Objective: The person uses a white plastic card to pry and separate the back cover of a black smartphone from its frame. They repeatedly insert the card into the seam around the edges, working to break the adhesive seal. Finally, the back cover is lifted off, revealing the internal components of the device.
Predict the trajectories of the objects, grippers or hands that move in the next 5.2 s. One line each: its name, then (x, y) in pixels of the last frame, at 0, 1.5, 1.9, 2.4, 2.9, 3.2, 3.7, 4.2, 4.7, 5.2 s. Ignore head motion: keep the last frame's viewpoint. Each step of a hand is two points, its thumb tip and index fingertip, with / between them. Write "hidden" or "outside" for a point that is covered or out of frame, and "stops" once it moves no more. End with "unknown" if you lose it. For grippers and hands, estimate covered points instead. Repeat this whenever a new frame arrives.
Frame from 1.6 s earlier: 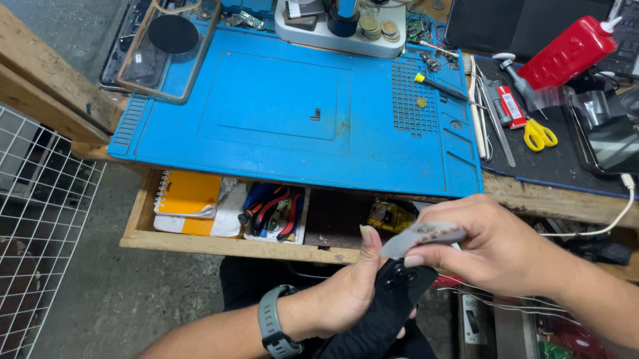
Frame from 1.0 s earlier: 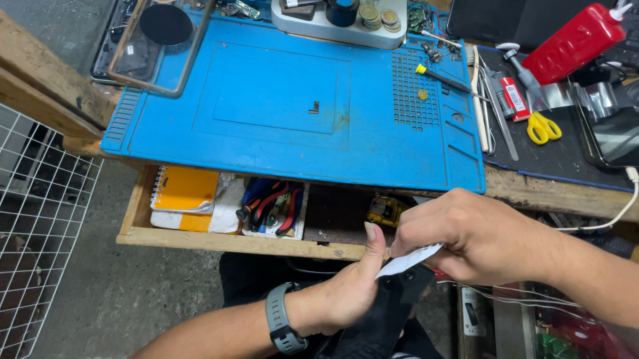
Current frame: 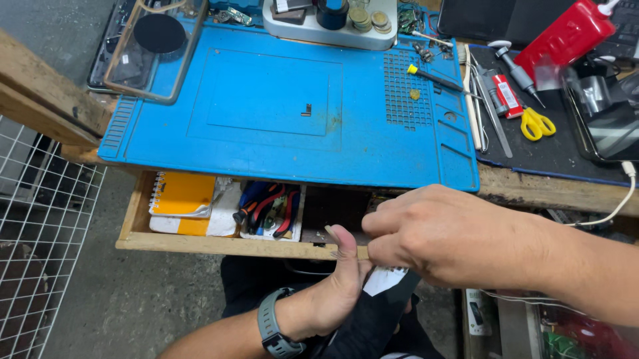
black smartphone: (373, 319) (352, 292) (350, 287) (351, 288) (351, 293) (354, 296) (350, 297) (357, 303) (365, 305) (369, 308)
white plastic card: (385, 278) (421, 237) (408, 235) (407, 237) (408, 248) (411, 251) (408, 243) (418, 256) stops
left hand: (332, 230)/(415, 286) (304, 221)/(386, 254) (295, 221)/(373, 238) (294, 221)/(371, 240) (303, 225)/(371, 249) (314, 225)/(379, 257) (335, 214)/(388, 268) (346, 221)/(396, 290) (357, 223)/(400, 288) (363, 223)/(403, 292)
right hand: (410, 267)/(410, 257) (410, 249)/(405, 241) (407, 243)/(396, 232) (404, 243)/(394, 231) (402, 248)/(395, 241) (401, 254)/(396, 249) (397, 246)/(397, 252) (412, 262)/(406, 268) (406, 270)/(407, 262) (407, 268)/(419, 271)

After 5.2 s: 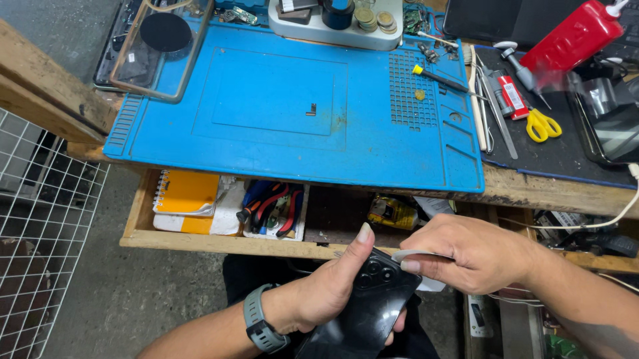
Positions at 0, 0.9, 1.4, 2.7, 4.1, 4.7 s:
black smartphone: (369, 311) (375, 315) (379, 319) (382, 320) (380, 320) (377, 325)
white plastic card: (423, 261) (421, 257) (423, 262) (423, 247) (417, 273) (402, 277)
left hand: (363, 225)/(404, 295) (365, 233)/(409, 304) (373, 232)/(415, 304) (371, 230)/(425, 294) (378, 233)/(425, 303) (370, 227)/(420, 302)
right hand: (408, 272)/(420, 274) (404, 269)/(422, 271) (405, 274)/(433, 267) (410, 264)/(426, 259) (434, 280)/(427, 265) (435, 271)/(410, 263)

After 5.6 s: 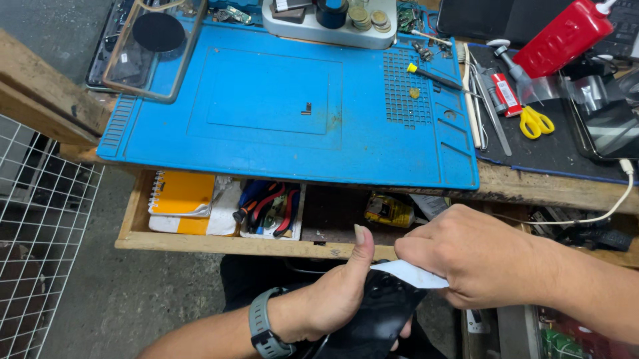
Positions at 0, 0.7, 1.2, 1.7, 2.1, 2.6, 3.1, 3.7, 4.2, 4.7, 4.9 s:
black smartphone: (377, 319) (364, 288) (354, 90) (357, 61) (361, 72) (364, 70) (358, 68) (357, 248) (335, 279) (325, 288) (323, 287)
white plastic card: (409, 274) (428, 188) (400, 98) (406, 94) (406, 94) (406, 94) (406, 94) (393, 92) (372, 99) (388, 105) (399, 169)
left hand: (359, 228)/(412, 305) (335, 199)/(406, 259) (295, 53)/(389, 57) (318, 45)/(368, 12) (323, 52)/(373, 19) (325, 39)/(379, 13) (316, 20)/(374, 14) (276, 150)/(399, 198) (266, 208)/(365, 234) (269, 219)/(355, 245) (270, 216)/(352, 243)
right hand: (436, 284)/(426, 263) (424, 202)/(419, 202) (399, 117)/(426, 59) (367, 80)/(379, 26) (394, 61)/(392, 48) (393, 51)/(389, 52) (388, 43)/(381, 41) (397, 128)/(399, 84) (371, 120)/(371, 73) (388, 100)/(417, 94) (412, 162)/(405, 121)

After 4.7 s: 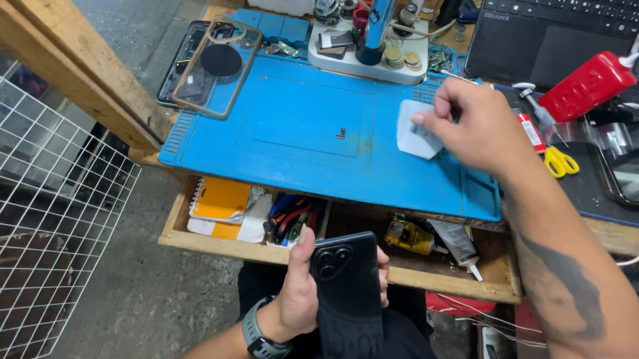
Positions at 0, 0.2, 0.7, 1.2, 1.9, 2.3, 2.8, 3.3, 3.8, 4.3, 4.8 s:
black smartphone: (348, 296) (346, 295) (352, 301) (354, 303) (364, 310) (372, 313) (377, 311) (379, 315) stops
white plastic card: (420, 129) (430, 188) (409, 254) (409, 259) (428, 281) (434, 286) (435, 284) (430, 287) (436, 287) (432, 287) (432, 292)
left hand: (301, 224)/(380, 258) (302, 222)/(377, 256) (302, 232)/(375, 258) (308, 232)/(376, 251) (337, 235)/(397, 278) (353, 241)/(407, 283) (357, 236)/(413, 289) (360, 240)/(418, 290) (359, 242)/(415, 297) (355, 241)/(414, 292) (353, 241)/(413, 295)
right hand: (420, 124)/(448, 120) (442, 183)/(437, 144) (420, 247)/(407, 241) (419, 252)/(404, 245) (422, 282)/(410, 292) (418, 285)/(418, 296) (433, 284)/(431, 303) (427, 285)/(421, 291) (433, 296)/(429, 316) (426, 293)/(425, 309) (421, 299)/(413, 309)

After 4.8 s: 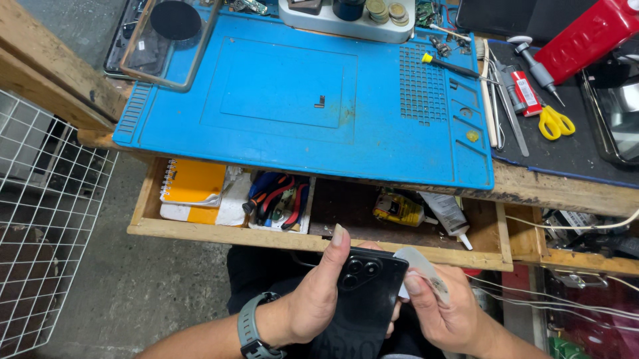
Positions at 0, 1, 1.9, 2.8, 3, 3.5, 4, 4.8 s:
black smartphone: (364, 303) (362, 306) (366, 307) (364, 306) (364, 306) (369, 308) (373, 308) (387, 308)
white plastic card: (420, 273) (423, 271) (418, 266) (420, 272) (418, 270) (427, 260) (415, 262) (423, 251)
left hand: (335, 226)/(400, 278) (334, 230)/(396, 279) (340, 229)/(401, 294) (337, 231)/(396, 279) (338, 229)/(399, 283) (347, 236)/(403, 294) (358, 232)/(408, 297) (358, 229)/(425, 287)
right hand: (408, 281)/(402, 291) (411, 288)/(403, 299) (415, 279)/(411, 297) (408, 282)/(396, 299) (411, 280)/(400, 294) (434, 271)/(424, 279) (417, 270)/(426, 266) (415, 269)/(414, 256)

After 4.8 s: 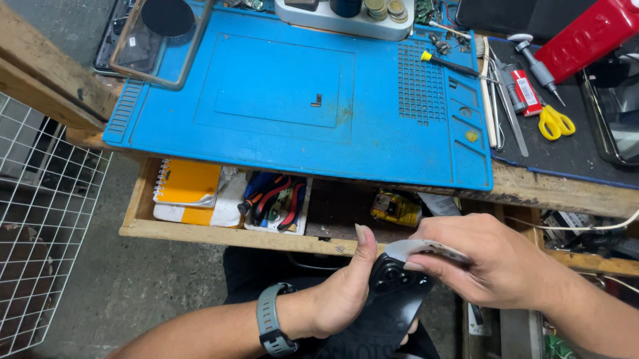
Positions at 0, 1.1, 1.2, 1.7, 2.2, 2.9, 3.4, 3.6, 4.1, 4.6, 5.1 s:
black smartphone: (387, 307) (401, 258) (408, 178) (403, 136) (366, 120) (366, 119) (364, 119) stops
white plastic card: (424, 250) (462, 211) (498, 155) (490, 156) (474, 142) (475, 132) (457, 124) (455, 121) (436, 115) (422, 112) (410, 112)
left hand: (359, 227)/(426, 285) (412, 305)/(418, 246) (393, 243)/(409, 166) (382, 166)/(411, 121) (385, 150)/(393, 109) (386, 147)/(397, 102) (389, 143)/(396, 102) (387, 143)/(396, 101) (389, 141)/(395, 103) (391, 137)/(395, 103) (395, 144)/(390, 99)
right hand: (416, 268)/(416, 255) (475, 225)/(445, 215) (477, 172)/(475, 148) (463, 150)/(467, 137) (464, 143)/(453, 130) (451, 127)/(452, 124) (438, 134)/(453, 127) (437, 133)/(449, 125) (435, 127)/(445, 118) (429, 125)/(441, 120) (420, 125)/(431, 118)

